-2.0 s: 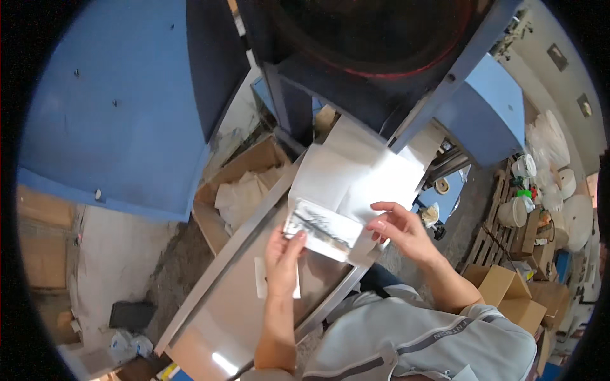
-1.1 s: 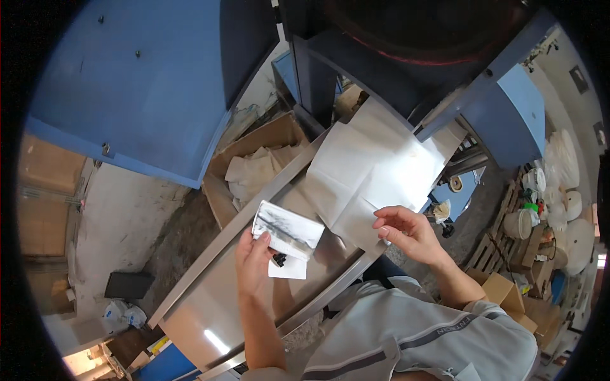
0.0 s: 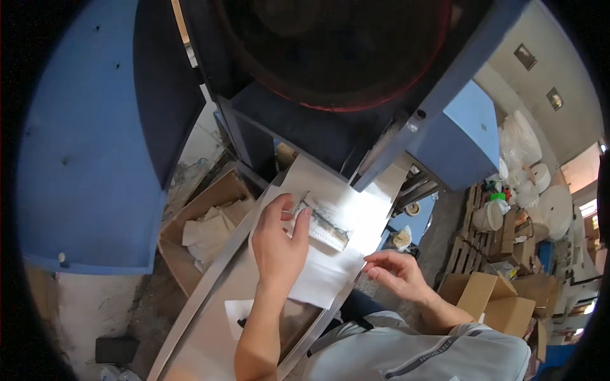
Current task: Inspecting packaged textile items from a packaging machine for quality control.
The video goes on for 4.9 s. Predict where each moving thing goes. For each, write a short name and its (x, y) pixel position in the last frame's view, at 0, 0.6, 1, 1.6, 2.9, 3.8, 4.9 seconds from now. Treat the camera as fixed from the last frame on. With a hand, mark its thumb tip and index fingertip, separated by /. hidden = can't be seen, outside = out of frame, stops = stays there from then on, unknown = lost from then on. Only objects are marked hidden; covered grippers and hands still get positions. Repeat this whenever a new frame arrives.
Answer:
white wrapper with serrated edges and dark streak: hidden (392, 131) (397, 126) (386, 136) (302, 152) (208, 237) (206, 219)
left hand: (311, 213)/(293, 197) (382, 150)/(388, 128) (385, 151)/(400, 136) (378, 151)/(381, 130) (266, 178)/(255, 155) (197, 262)/(201, 249) (207, 252)/(213, 238)
right hand: (375, 273)/(369, 261) (382, 260)/(378, 250) (381, 261)/(376, 249) (385, 267)/(380, 256) (369, 277)/(362, 267) (223, 242)/(216, 230) (232, 209)/(233, 212)

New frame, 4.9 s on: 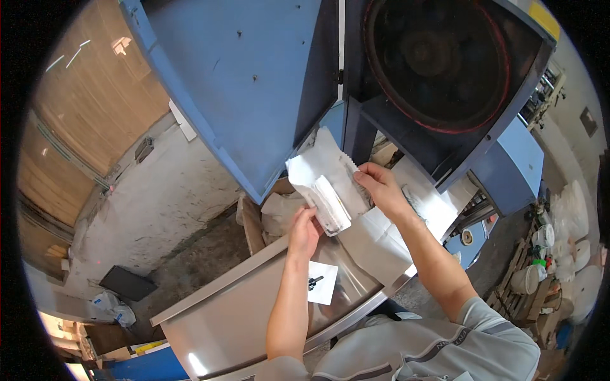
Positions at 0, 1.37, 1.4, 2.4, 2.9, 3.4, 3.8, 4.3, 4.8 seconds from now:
white wrapper with serrated edges and dark streak: (329, 179) (357, 177) (357, 177) (345, 195) (320, 195) (316, 193) (315, 197) (338, 193) (337, 197)
folded white tissue stack: (330, 205) (315, 219) (316, 219) hidden hidden hidden hidden hidden hidden
right hand: (359, 175)/(356, 179) (384, 149)/(380, 149) (384, 147)/(380, 148) (394, 164)/(391, 164) (360, 197)/(358, 197) (342, 220)/(346, 198) (361, 192)/(356, 187) (364, 179)/(357, 175) (369, 175)/(373, 162)

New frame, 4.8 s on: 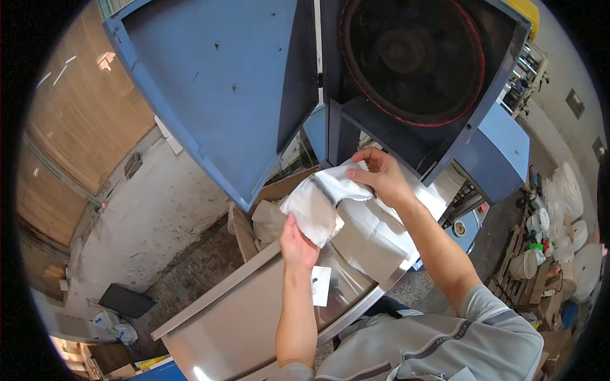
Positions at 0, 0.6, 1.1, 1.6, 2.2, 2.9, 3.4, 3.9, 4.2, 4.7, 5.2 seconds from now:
white wrapper with serrated edges and dark streak: (322, 198) (318, 198) (303, 199) (323, 178) (300, 198) (304, 202) (303, 187) (293, 206) (305, 205) (303, 214) (283, 222)
left hand: (293, 213)/(308, 198) (290, 209)/(303, 194) (288, 209)/(304, 191) (303, 208)/(310, 194) (312, 212)/(317, 201) (301, 208)/(312, 194) (312, 216)/(304, 206) (307, 219)/(311, 214) (321, 222)/(318, 209) (324, 227)/(315, 209) (307, 237)/(306, 219)
right hand: (353, 174)/(356, 161) (352, 188)/(354, 172) (341, 231)/(324, 213) (350, 180)/(340, 184) (330, 222)/(320, 216) (346, 208)/(344, 196) (347, 205)/(350, 189) (340, 244)/(334, 222) (342, 204)/(344, 202) (340, 207)/(346, 210) (337, 253)/(339, 249)

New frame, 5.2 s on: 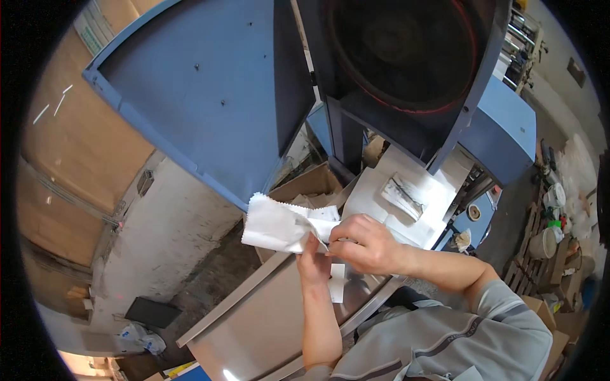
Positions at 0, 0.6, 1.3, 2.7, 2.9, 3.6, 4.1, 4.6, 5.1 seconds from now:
white wrapper with serrated edges and dark streak: (288, 226) (305, 233) (300, 223) (328, 216) (319, 213) (308, 209) (305, 210) (314, 212) (332, 219)
left hand: (314, 237)/(312, 219) (325, 247)/(311, 220) (327, 236)/(322, 216) (323, 225)/(330, 215) (312, 224)/(315, 213) (297, 226)/(315, 202) (293, 226)/(310, 204) (306, 219)/(317, 204) (333, 219)/(329, 209)
right hand: (341, 252)/(341, 248) (343, 214)/(348, 218) (347, 222)/(354, 222) (348, 215)/(345, 207) (347, 240)/(345, 209) (351, 237)/(353, 222) (352, 237)/(357, 227) (353, 233)/(355, 225) (350, 208)/(353, 212)

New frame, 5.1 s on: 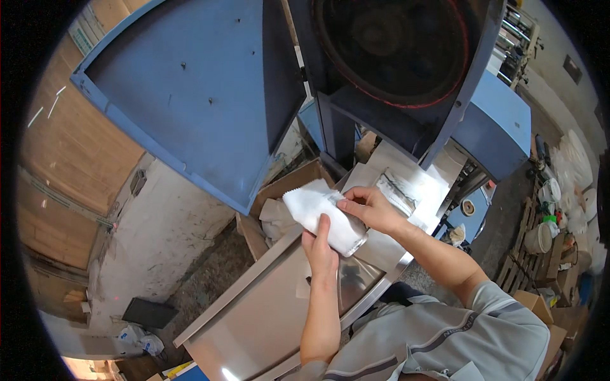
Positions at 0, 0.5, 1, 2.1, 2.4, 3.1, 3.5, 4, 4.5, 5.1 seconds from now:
white wrapper with serrated edges and dark streak: (324, 216) (314, 217) (311, 216) (305, 208) (309, 208) (331, 198) (328, 208) (341, 211) (349, 200) (344, 206)
folded white tissue stack: hidden hidden hidden (358, 196) (394, 172) (399, 177) stops
left hand: (325, 217)/(321, 206) (327, 224)/(318, 210) (300, 224)/(309, 206) (286, 218)/(295, 200) (290, 215)/(299, 198) (306, 210)/(317, 189) (295, 220)/(308, 198) (303, 226)/(303, 204) (297, 210)/(312, 201) (317, 218)/(298, 192)
right hand: (342, 205)/(345, 208) (344, 216)/(349, 213) (345, 223)/(343, 208) (380, 186)/(377, 186) (418, 165)/(413, 169) (376, 219)/(378, 202) (370, 206)/(375, 201) (380, 199)/(379, 200) (391, 212)/(388, 203) (396, 207)/(392, 199)

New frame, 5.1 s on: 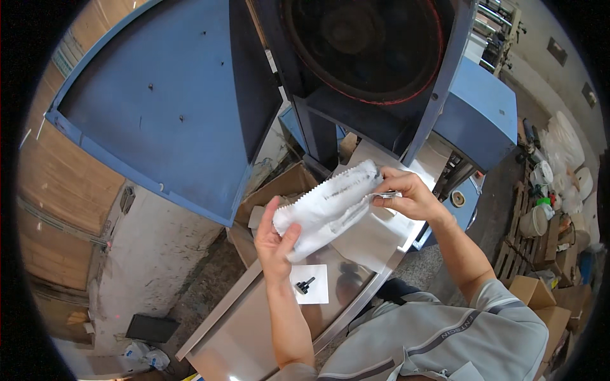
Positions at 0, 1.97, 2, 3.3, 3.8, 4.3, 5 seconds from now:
white wrapper with serrated edges and dark streak: (327, 210) (345, 208) (345, 208) (345, 211) (340, 218) (336, 207) (339, 207)
left hand: (301, 225)/(280, 199) (349, 217)/(347, 223) (350, 218)/(347, 226) (335, 219)/(341, 210) (316, 214)/(317, 206) (302, 220)/(300, 210) (294, 220)/(301, 212)
right hand: (380, 206)/(376, 199) (371, 221)/(367, 212) (370, 221)/(366, 213) (367, 204)/(353, 176) (364, 228)/(356, 213) (378, 192)/(370, 181) (382, 191)/(374, 183)

